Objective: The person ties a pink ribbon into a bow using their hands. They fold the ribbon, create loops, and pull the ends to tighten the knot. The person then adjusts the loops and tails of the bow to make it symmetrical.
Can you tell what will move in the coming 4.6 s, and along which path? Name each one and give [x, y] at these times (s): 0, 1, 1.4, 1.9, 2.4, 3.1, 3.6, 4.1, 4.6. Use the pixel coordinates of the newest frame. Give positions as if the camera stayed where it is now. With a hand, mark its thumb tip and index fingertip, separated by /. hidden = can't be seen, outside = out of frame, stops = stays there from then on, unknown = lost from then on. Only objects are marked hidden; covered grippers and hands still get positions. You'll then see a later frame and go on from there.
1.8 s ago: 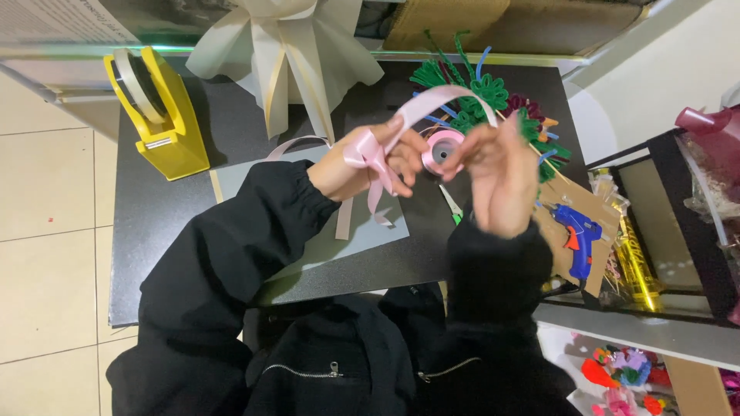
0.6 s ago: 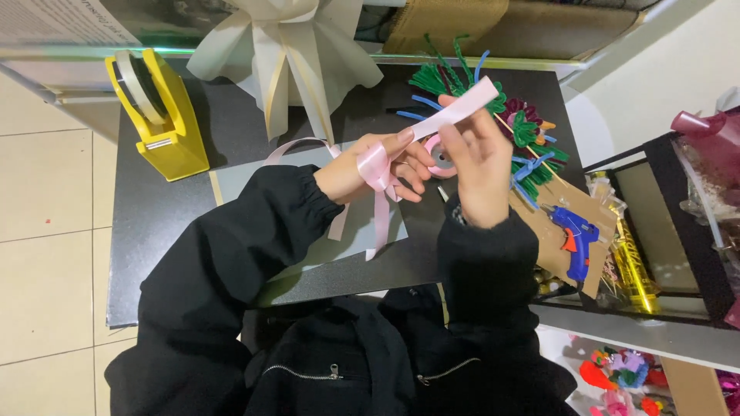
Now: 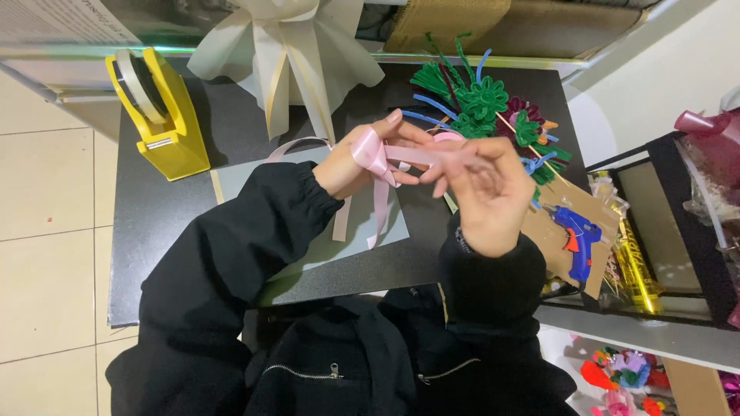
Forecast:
left hand: [402, 113]/[432, 142] [382, 99]/[423, 120] [378, 99]/[420, 118] [377, 101]/[419, 123] [384, 109]/[425, 133] [394, 111]/[433, 140] stops
right hand: [452, 158]/[458, 155] [416, 193]/[412, 186] [409, 177]/[417, 171] [387, 177]/[391, 181] [387, 171]/[388, 179] [404, 169]/[407, 168] [400, 183]/[411, 176] [400, 171]/[398, 174] [404, 162]/[403, 166]

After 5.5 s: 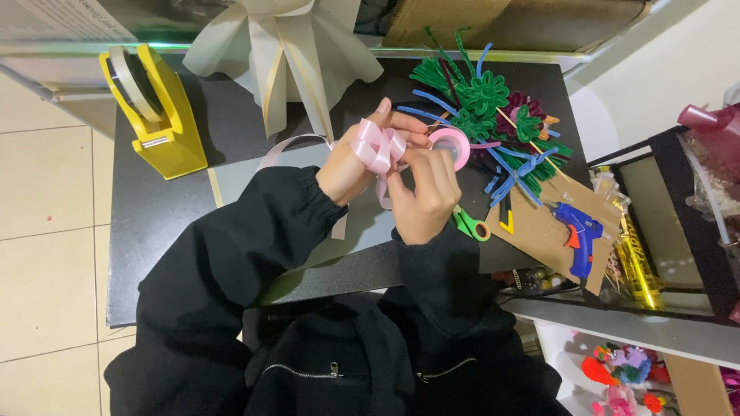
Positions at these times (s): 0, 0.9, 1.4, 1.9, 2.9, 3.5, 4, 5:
pink satin ribbon strip: [380, 150] [380, 151] [381, 153] [380, 153] [383, 157] [365, 159] [371, 164] [371, 172]
left hand: [384, 104]/[425, 130] [381, 105]/[425, 134] [381, 108]/[424, 136] [384, 109]/[426, 136] [407, 123]/[430, 146] [378, 99]/[402, 107] [387, 107]/[408, 120] [384, 109]/[415, 122]
right hand: [402, 150]/[399, 157] [404, 157]/[404, 152] [393, 165]/[402, 154] [408, 159]/[423, 160] [414, 123]/[414, 127] [351, 242]/[345, 241] [381, 193]/[374, 195] [355, 213]/[395, 222]

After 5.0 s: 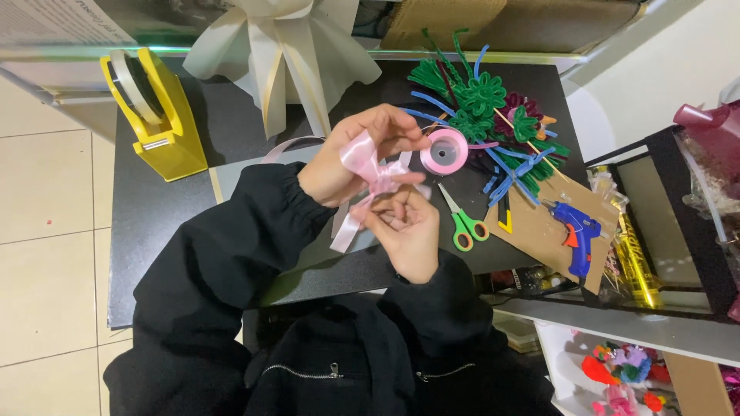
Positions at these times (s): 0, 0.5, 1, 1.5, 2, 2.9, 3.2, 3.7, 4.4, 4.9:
pink satin ribbon strip: [372, 173] [358, 177] [358, 177] [360, 176] [369, 178] [362, 180] [361, 181] [366, 166] [387, 169] [341, 180]
left hand: [385, 111]/[415, 124] [360, 108]/[405, 127] [379, 121]/[420, 116] [375, 115]/[400, 115] [401, 132]/[420, 132] [380, 114]/[422, 138] [379, 120]/[421, 132] [358, 130]/[424, 113] [391, 123]/[433, 126] [347, 144]/[364, 147]
right hand: [356, 214]/[396, 222] [312, 240]/[358, 257] [336, 249]/[367, 257] [333, 231]/[336, 233] [374, 212]/[377, 215] [335, 285]/[308, 283] [340, 256]/[322, 261] [412, 191]/[400, 186] [507, 152]/[463, 127] [345, 176]/[332, 171]

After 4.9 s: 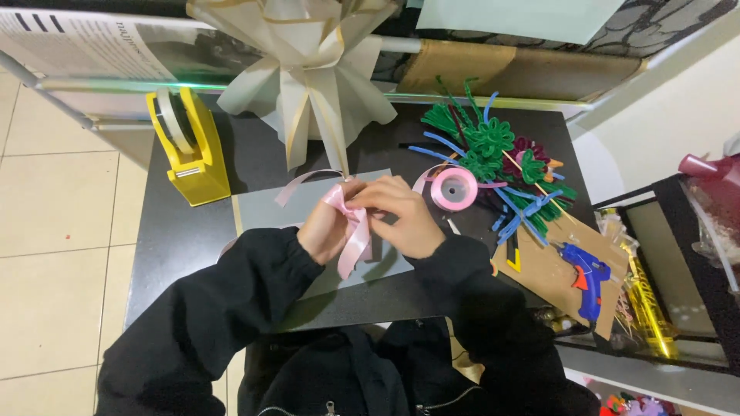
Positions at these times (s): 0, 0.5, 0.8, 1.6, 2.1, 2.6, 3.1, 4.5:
left hand: [360, 181]/[376, 184] [354, 180]/[376, 188] [350, 187]/[367, 178] [363, 199]/[374, 196] [359, 192]/[368, 193] [355, 183]/[365, 186] [353, 191]/[358, 190] [362, 213]/[364, 179]
right hand: [358, 213]/[347, 208] [399, 165]/[407, 152] [374, 206]/[378, 205] [352, 227]/[353, 223] [358, 211]/[357, 211] [357, 215]/[354, 209] [361, 216]/[362, 216] [372, 202]/[364, 197]

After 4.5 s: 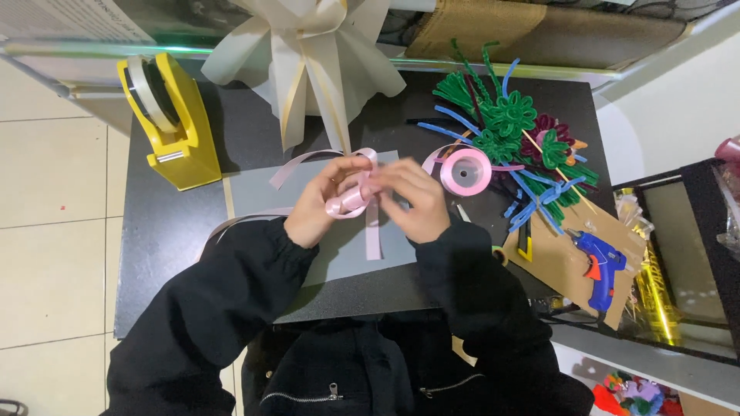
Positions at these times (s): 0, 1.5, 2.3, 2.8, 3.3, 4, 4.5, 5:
pink satin ribbon strip: [356, 196] [420, 197] [464, 203] [497, 156] [495, 144] [415, 213] [354, 220] [320, 204]
left hand: [364, 201]/[365, 160] [344, 220]/[364, 181] [327, 298]/[337, 303] [308, 231]/[321, 230] [288, 227]/[301, 228] [416, 240]/[410, 228] [332, 200]/[328, 221] [254, 183]/[253, 197]
right hand: [375, 187]/[366, 182] [520, 235]/[493, 191] [611, 124]/[599, 131] unknown

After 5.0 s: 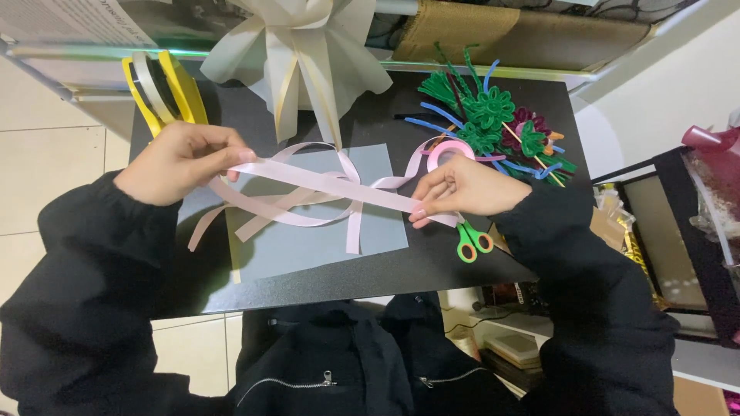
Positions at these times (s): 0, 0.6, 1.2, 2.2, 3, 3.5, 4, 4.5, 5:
pink satin ribbon strip: [312, 180] [412, 166] [384, 124] [395, 153] [441, 237] [437, 109] [437, 75] [388, 160] [393, 181]
left hand: [250, 160]/[248, 175] [288, 231]/[307, 239] [365, 188]/[372, 169] [266, 75]/[314, 41] [402, 117]/[415, 139] [432, 176]/[413, 221] [438, 194]/[412, 242] [428, 155]/[417, 208] [398, 173]/[402, 220]
right hand: [417, 216]/[409, 214] [541, 108]/[544, 111] [391, 118]/[379, 128] [497, 201]/[484, 203] [467, 228]/[435, 221] [465, 39]/[452, 36] unknown

